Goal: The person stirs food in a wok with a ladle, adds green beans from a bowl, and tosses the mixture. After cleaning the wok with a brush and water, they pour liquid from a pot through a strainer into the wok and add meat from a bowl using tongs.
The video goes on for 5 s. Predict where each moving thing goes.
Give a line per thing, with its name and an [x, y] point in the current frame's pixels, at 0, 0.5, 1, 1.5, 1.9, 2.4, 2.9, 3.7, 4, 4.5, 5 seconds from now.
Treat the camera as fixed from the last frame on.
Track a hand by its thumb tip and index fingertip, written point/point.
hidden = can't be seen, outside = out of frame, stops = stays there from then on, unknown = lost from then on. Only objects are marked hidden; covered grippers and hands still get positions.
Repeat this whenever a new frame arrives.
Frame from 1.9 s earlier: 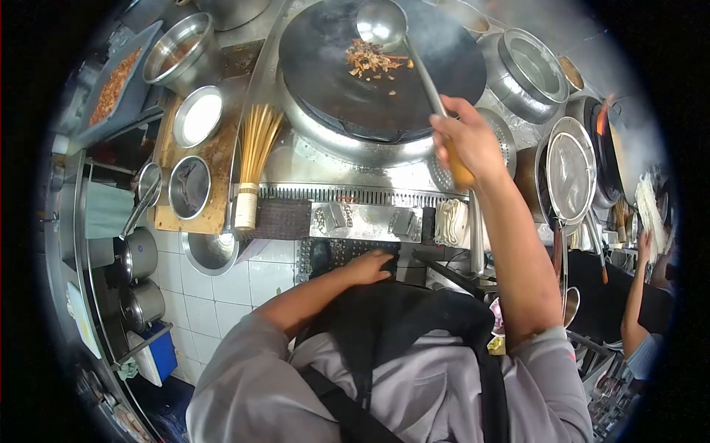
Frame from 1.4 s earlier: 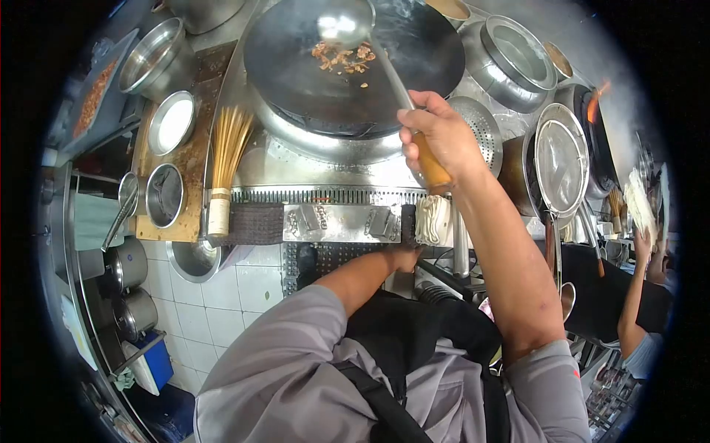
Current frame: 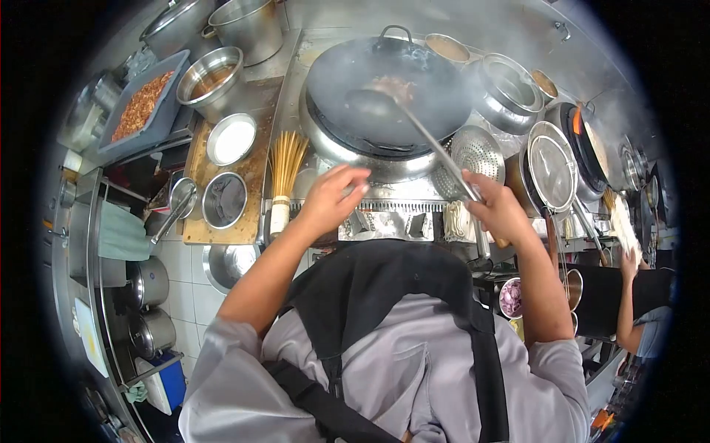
steel ladle with wooden grip: [430, 142] [423, 109] [420, 109] [423, 96] [428, 103] [417, 102] [425, 110] [416, 115] [434, 101] [422, 101] [427, 135]
left hand: [364, 188]/[367, 171] [408, 160]/[409, 146] [406, 157]/[408, 146] [407, 155]/[409, 145] [406, 156]/[408, 146] [404, 156]/[407, 146] stops
right hand: [471, 206]/[467, 175] [435, 145]/[437, 134] [427, 149]/[431, 135] [427, 125]/[433, 113] [436, 134]/[439, 125] [421, 136]/[426, 121] [437, 148]/[439, 136] [429, 153]/[429, 142] [436, 141]/[441, 123] [436, 148]/[438, 125] [466, 204]/[461, 172]

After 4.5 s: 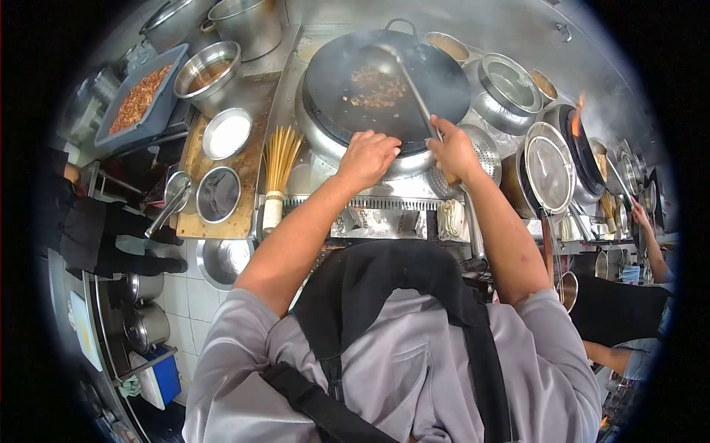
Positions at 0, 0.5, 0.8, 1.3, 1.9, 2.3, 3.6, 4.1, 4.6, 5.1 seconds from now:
black wok: [386, 89] [386, 89] [386, 89] [386, 89] [386, 89] [386, 89] [386, 90] [386, 105] stops
steel ladle with wooden grip: [417, 97] [421, 132] [436, 93] [417, 92] [450, 97] [422, 90] [417, 134] [428, 118] [441, 120] [439, 140]
left hand: [396, 151]/[397, 145] [396, 150]/[397, 144] [395, 151]/[396, 145] [395, 150]/[396, 144] [396, 151]/[395, 145] [397, 150]/[396, 144] [397, 147]/[388, 148] [407, 188]/[388, 191] [404, 209]/[385, 212] [403, 198]/[382, 199]
right hand: [430, 145]/[434, 123] [459, 203]/[455, 170] [443, 142]/[449, 120] [426, 135]/[431, 115] [448, 146]/[455, 127] [432, 133]/[433, 114] [459, 188]/[451, 157] [454, 180]/[454, 153] [478, 191]/[474, 160] [485, 209]/[480, 176]

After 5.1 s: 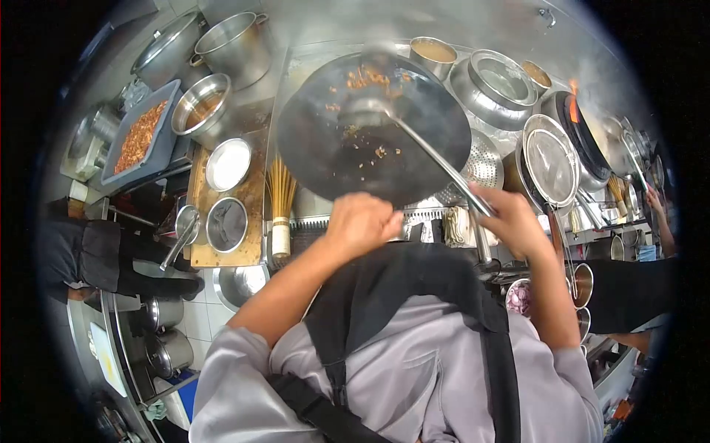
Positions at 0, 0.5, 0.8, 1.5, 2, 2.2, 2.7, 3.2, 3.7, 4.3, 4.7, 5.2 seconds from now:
black wok: [374, 128] [373, 118] [368, 107] [368, 107] [368, 107] [368, 107] [375, 106] [384, 109] [385, 114] [381, 105] stops
steel ladle with wooden grip: [430, 152] [433, 160] [437, 117] [400, 144] [409, 102] [428, 105] [507, 152] [486, 250] [485, 258] stops
green beans: hidden hidden hidden hidden hidden hidden hidden hidden outside outside outside [537, 323]
shallow steel bowl: hidden hidden hidden hidden hidden hidden hidden hidden outside outside outside [545, 353]
left hand: [399, 215]/[379, 218] [397, 188]/[380, 194] [387, 191]/[381, 157] [380, 195]/[379, 156] [380, 197]/[380, 158] [379, 190]/[379, 156] [391, 166]/[384, 166] [395, 167]/[384, 163] [423, 206]/[418, 186] [497, 403]/[504, 405] [505, 415]/[508, 412] [498, 376]/[519, 372]
right hand: [482, 216]/[474, 184] [451, 239]/[457, 211] [438, 176]/[446, 154] [418, 178]/[418, 167] [413, 140]/[419, 127] [435, 151]/[440, 135] [497, 232]/[510, 210] [476, 303]/[492, 290] outside outside outside [523, 358]/[528, 355]

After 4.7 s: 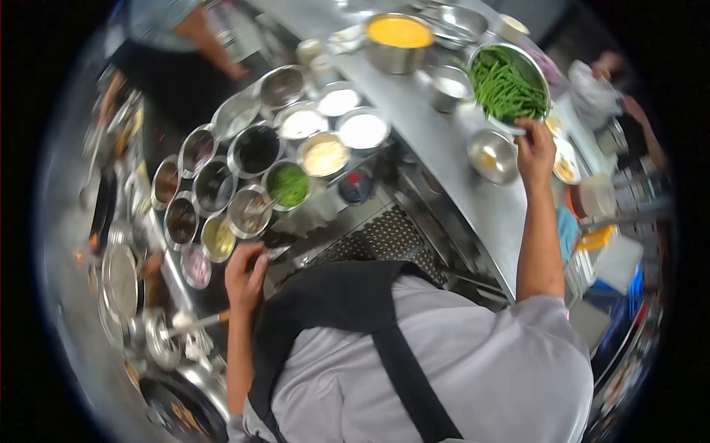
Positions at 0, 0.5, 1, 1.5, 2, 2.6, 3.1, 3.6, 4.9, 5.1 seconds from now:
green beans: [507, 85] [163, 347] [178, 393] [187, 415] stops
shallow steel bowl: [509, 86] [155, 395] [174, 427] [160, 436] [119, 403] [489, 161] hidden hidden hidden hidden
steel bowl with yellow residue: [494, 157] [494, 157] [494, 157] [494, 157] [494, 157] [508, 133] [526, 111] [526, 111] hidden hidden
white round container: [523, 127] [523, 127] [523, 127] [523, 127] [523, 127] [523, 127] [534, 168] [518, 160] stops
left hand: [264, 257]/[261, 250] [199, 381]/[181, 375] [180, 435]/[180, 434] outside [140, 419]/[140, 412] [439, 170]/[439, 162] [474, 145]/[473, 128] [362, 215]/[357, 208] outside outside
right hand: [522, 133]/[520, 124] [183, 345]/[177, 345] outside [227, 322]/[218, 312] [460, 201]/[458, 202] [536, 159]/[530, 156] [531, 188]/[536, 188] [448, 210]/[435, 188] [236, 298]/[231, 294] [243, 306]/[237, 305]

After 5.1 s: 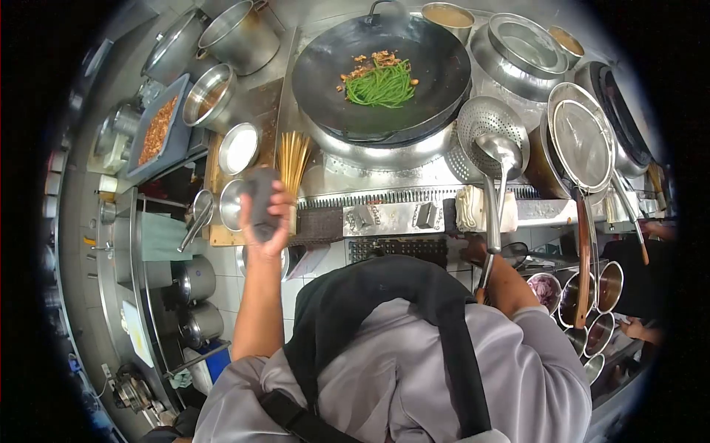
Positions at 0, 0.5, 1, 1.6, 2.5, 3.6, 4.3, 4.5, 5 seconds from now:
black wok: [382, 76] [382, 76] [375, 81] [377, 78] [372, 98] [387, 153] stops
steel ladle with wooden grip: [500, 202] [500, 208] [448, 178] [409, 139] [501, 221] stops
dark grey cloth: [261, 203] [352, 139] [355, 155] [350, 152] [346, 198] [387, 282] [386, 277] stops
squeeze bottle of dark sauce: [569, 434] [569, 434] [569, 434] [569, 434] [569, 434] outside [462, 289] [458, 293] [501, 365]
left hand: [236, 200]/[267, 171] [334, 118]/[355, 123] [353, 136]/[357, 136] [349, 140]/[348, 139] [350, 181]/[352, 182] [389, 270]/[385, 265] [388, 264]/[386, 259] stops
right hand: [463, 248]/[467, 238] [485, 274]/[480, 271] [498, 307]/[505, 261] [440, 207]/[436, 170] [481, 281]/[498, 263] outside [469, 321]/[489, 289] [460, 325]/[486, 290] [483, 381]/[521, 356]

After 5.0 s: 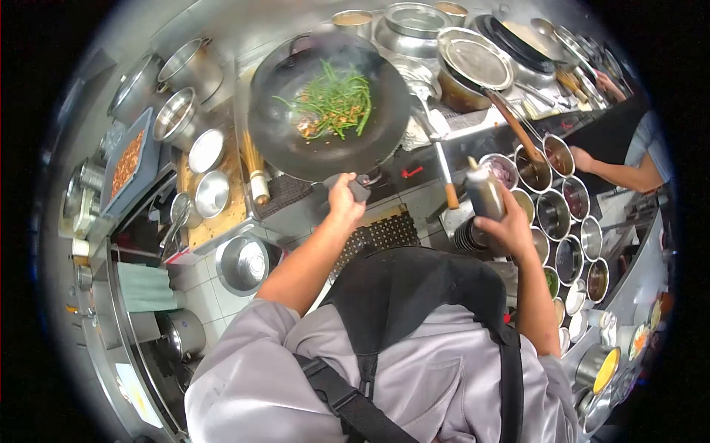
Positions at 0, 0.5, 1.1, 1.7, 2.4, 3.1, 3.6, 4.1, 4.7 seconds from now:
black wok: [330, 111] [352, 111] [351, 106] [304, 62] [310, 62] [305, 54] stops
steel ladle with wooden grip: [436, 146] [436, 146] [436, 146] [431, 117] [348, 58] [362, 79] [337, 75] [358, 62] [342, 62]
dark grey cloth: [354, 188] [342, 186] [350, 183] [312, 96] [323, 125] [312, 98] [314, 103] [316, 114] [316, 104]
squeeze bottle of dark sauce: [485, 195] [645, 304] [610, 308] [610, 308] hidden hidden hidden hidden hidden
left hand: [352, 173]/[351, 173] [346, 168]/[349, 169] [358, 174]/[357, 174] [307, 85]/[310, 86] [322, 112]/[319, 113] [308, 87]/[308, 90] [309, 94]/[308, 95] [314, 102]/[312, 102] [311, 90]/[310, 92]
right hand: [481, 222]/[498, 182] [645, 295]/[653, 304] [633, 295]/[642, 301] [443, 161]/[448, 145] [378, 83]/[373, 70] [398, 93]/[388, 79] [365, 91]/[357, 77] [387, 87]/[380, 73] [375, 78]/[366, 68]

